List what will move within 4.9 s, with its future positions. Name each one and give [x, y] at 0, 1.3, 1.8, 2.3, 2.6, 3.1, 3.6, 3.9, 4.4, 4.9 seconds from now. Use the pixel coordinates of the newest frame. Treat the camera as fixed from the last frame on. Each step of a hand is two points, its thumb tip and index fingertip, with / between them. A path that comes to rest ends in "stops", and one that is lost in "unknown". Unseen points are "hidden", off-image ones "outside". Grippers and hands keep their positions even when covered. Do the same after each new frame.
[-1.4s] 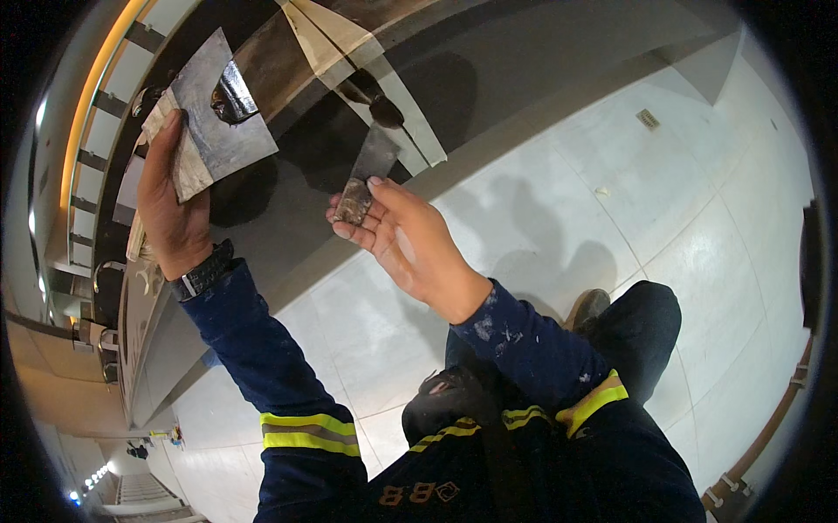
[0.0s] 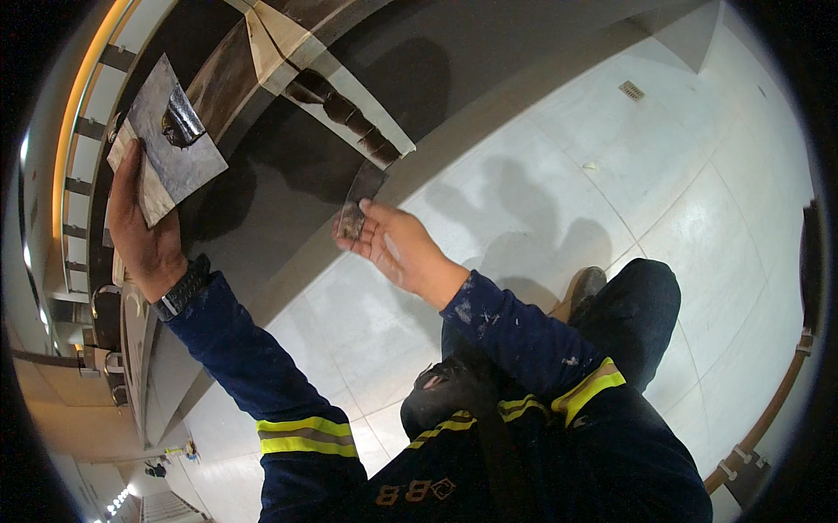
wide metal scraper with taped grip: [165, 139] [193, 162] [155, 148] [153, 165] [151, 177] [152, 177] [152, 177] [152, 178] [168, 127] [387, 232]
small metal putty blade: [360, 199] [472, 138] [349, 103] [356, 105] [366, 115] [390, 136] [409, 155] [419, 169] [460, 193] [558, 182]
left hand: [127, 168]/[136, 141] [203, 200]/[154, 170] [139, 148]/[122, 126] [111, 138]/[123, 112] [112, 159]/[119, 131] [116, 157]/[122, 131] [115, 150]/[120, 126] [114, 149]/[121, 124] [153, 178]/[124, 133] [327, 264]/[338, 231]
right hand: [369, 202]/[353, 210] [491, 172]/[477, 126] [348, 129]/[339, 87] [356, 129]/[345, 88] [369, 144]/[360, 104] [397, 159]/[384, 125] [408, 182]/[404, 144] [424, 191]/[417, 159] [458, 206]/[456, 177] [583, 178]/[539, 158]

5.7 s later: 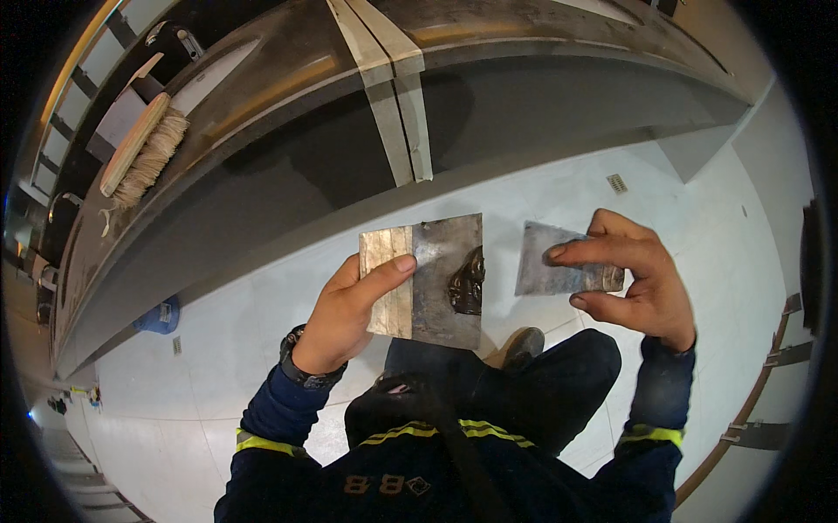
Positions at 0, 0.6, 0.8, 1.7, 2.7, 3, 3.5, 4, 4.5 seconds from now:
wide metal scraper with taped grip: [423, 280] [179, 51] [193, 41] [216, 46] [223, 51] stops
small metal putty blade: [566, 261] [467, 199] [451, 197] [425, 148] [413, 120] [417, 125] [419, 138] [421, 153] [422, 166]
left hand: [402, 260]/[412, 242] [164, 81]/[147, 45] [188, 55]/[167, 28] [211, 71]/[185, 28] [174, 63]/[184, 32] [178, 64]/[187, 33] [170, 63]/[183, 35] stops
right hand: [579, 304]/[560, 255] [478, 232]/[461, 192] [468, 231]/[450, 195] [419, 190]/[426, 145] [401, 148]/[410, 109] [407, 155]/[415, 117] [412, 169]/[417, 135] [416, 184]/[420, 149] [414, 197]/[421, 163]

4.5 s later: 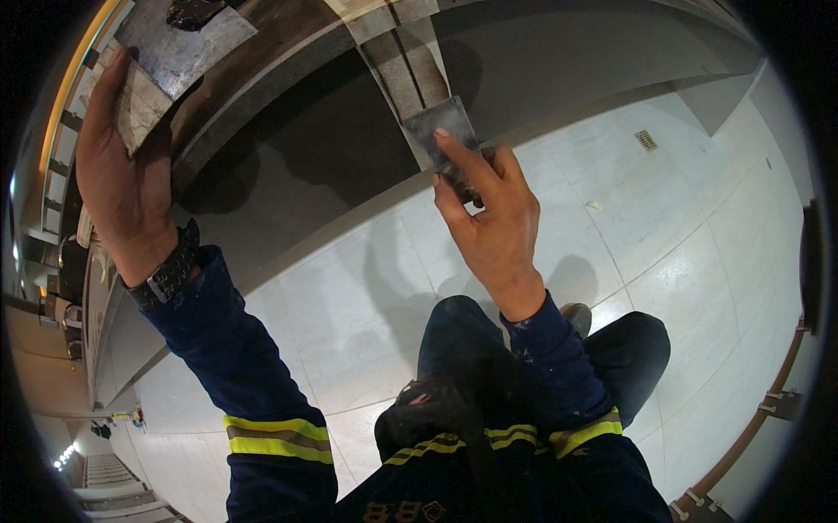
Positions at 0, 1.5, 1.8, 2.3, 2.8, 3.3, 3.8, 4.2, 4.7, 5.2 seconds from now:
wide metal scraper with taped grip: [173, 58] [158, 98] [534, 227] [149, 75] [168, 56] [175, 73] [156, 112] [151, 116] [145, 123] [317, 185]
small metal putty blade: [446, 144] [513, 226] [504, 195] [479, 127] [448, 89] [445, 109] [456, 146] [461, 171] [466, 195] [578, 213]
left hand: [104, 89]/[123, 54] [108, 139]/[126, 95] [475, 211]/[511, 186] [89, 118]/[116, 83] [117, 69]/[137, 42] [115, 66]/[112, 49] [96, 75]/[112, 39] [90, 79]/[112, 36] [88, 82]/[110, 41] [226, 233]/[242, 177]
right hand: [442, 183]/[445, 140] [515, 256]/[517, 213] [623, 305]/[617, 227] [490, 169]/[483, 113] [438, 118]/[432, 63] [441, 147]/[436, 94] [455, 179]/[449, 134] [457, 199]/[454, 157] [465, 223]/[464, 188] [604, 260]/[576, 192]

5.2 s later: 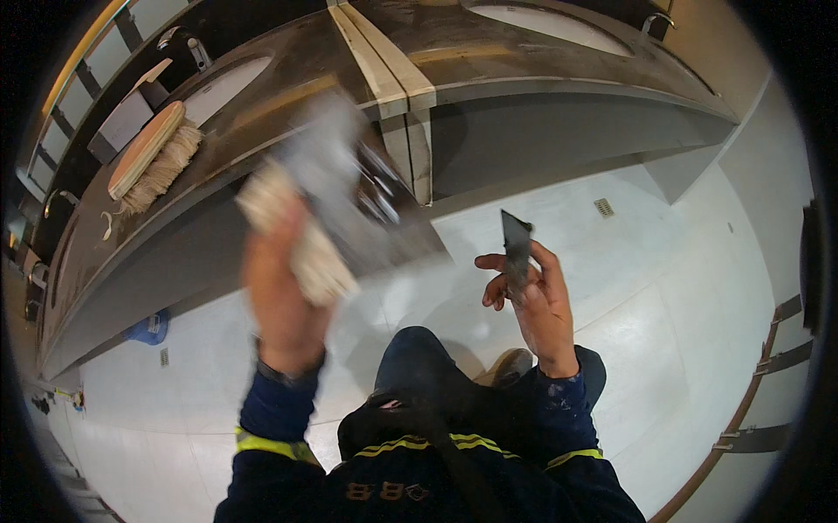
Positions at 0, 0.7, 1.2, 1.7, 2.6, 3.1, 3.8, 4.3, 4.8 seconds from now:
wide metal scraper with taped grip: [340, 203] [234, 99] [240, 109] [238, 108] [312, 183] [419, 297] [265, 102] outside hidden
small metal putty blade: [516, 251] [475, 184] [450, 159] [455, 209] [510, 256] [483, 297] [590, 267] hidden hidden
left hand: [270, 218]/[286, 183] [216, 137]/[194, 82] [210, 62]/[224, 30] [214, 71]/[237, 34] [265, 211]/[269, 177] [358, 284]/[380, 251] [243, 118]/[226, 95] unknown
right hand: [531, 283]/[517, 237] [479, 215]/[477, 175] [447, 181]/[448, 144] [453, 229]/[455, 200] [527, 286]/[508, 241] [495, 322]/[481, 292] [613, 258]/[595, 265] unknown

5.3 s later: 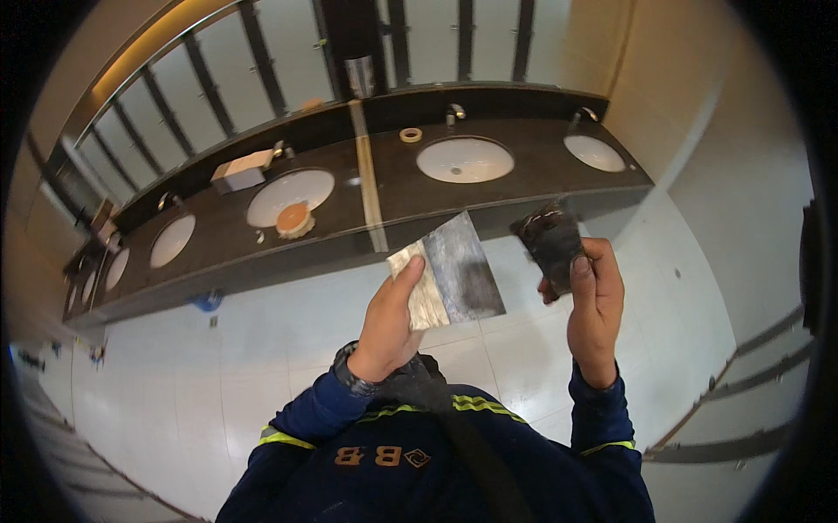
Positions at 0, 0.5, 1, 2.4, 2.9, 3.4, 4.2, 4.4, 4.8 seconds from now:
wide metal scraper with taped grip: [448, 275] [441, 293] [508, 316] [374, 178] [356, 151] [350, 124] [326, 134] [303, 138] [326, 189]
small metal putty blade: [551, 246] [486, 274] [591, 288] [415, 182] [386, 123] [394, 119] [360, 114] [369, 121] [366, 118]
left hand: [417, 258]/[442, 251] [418, 285]/[438, 266] [488, 303]/[505, 288] [371, 184]/[376, 174] [339, 151]/[351, 148] [336, 122]/[342, 122] [315, 130]/[318, 133] [295, 134]/[300, 135] [321, 200]/[321, 189]
right hand: [584, 253]/[561, 257] [505, 299]/[484, 270] [602, 271]/[583, 287] [427, 181]/[425, 187] [394, 127]/[387, 117] [399, 123]/[383, 116] [377, 111]/[364, 109] [378, 122]/[372, 120] [365, 122]/[369, 115]

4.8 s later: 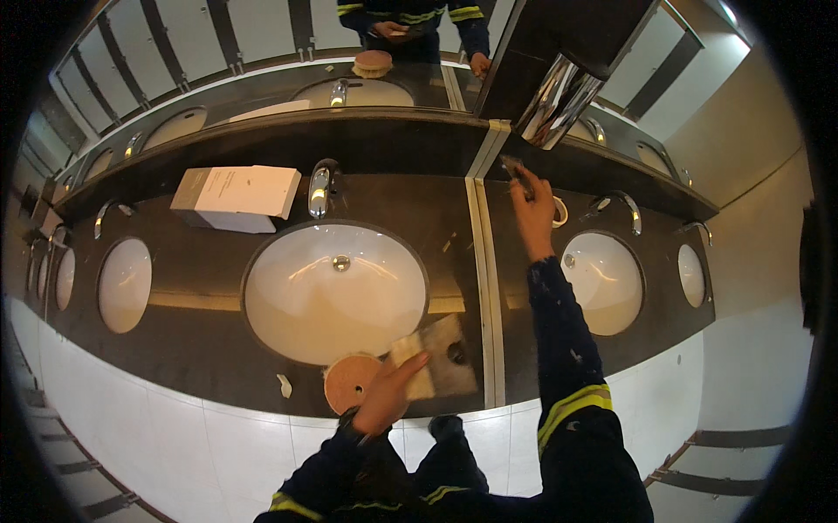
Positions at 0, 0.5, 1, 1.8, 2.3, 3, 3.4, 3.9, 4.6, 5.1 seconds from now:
wide metal scraper with taped grip: [433, 358] [273, 382] [280, 368] [288, 355] [288, 358] [290, 360] [298, 360] [299, 367] [273, 361] [193, 332]
small metal putty blade: [516, 175] [507, 138] [509, 138] [500, 151] [501, 149] [497, 164] [501, 144] [507, 138] [480, 182] [496, 148]
left hand: [424, 383]/[425, 358] [253, 378]/[261, 362] [260, 364]/[271, 349] [270, 352]/[282, 339] [270, 355]/[277, 342] [270, 356]/[281, 342] [280, 357]/[289, 343] [280, 365]/[289, 352] [252, 358]/[262, 337] [172, 327]/[185, 307]
right hand: [514, 185]/[521, 169] [506, 143]/[515, 138] [505, 142]/[513, 140] [494, 162]/[506, 147] [496, 161]/[508, 145] [489, 174]/[503, 163] [496, 155]/[507, 145] [502, 138]/[514, 137] [501, 177]/[493, 173] [482, 151]/[497, 156]

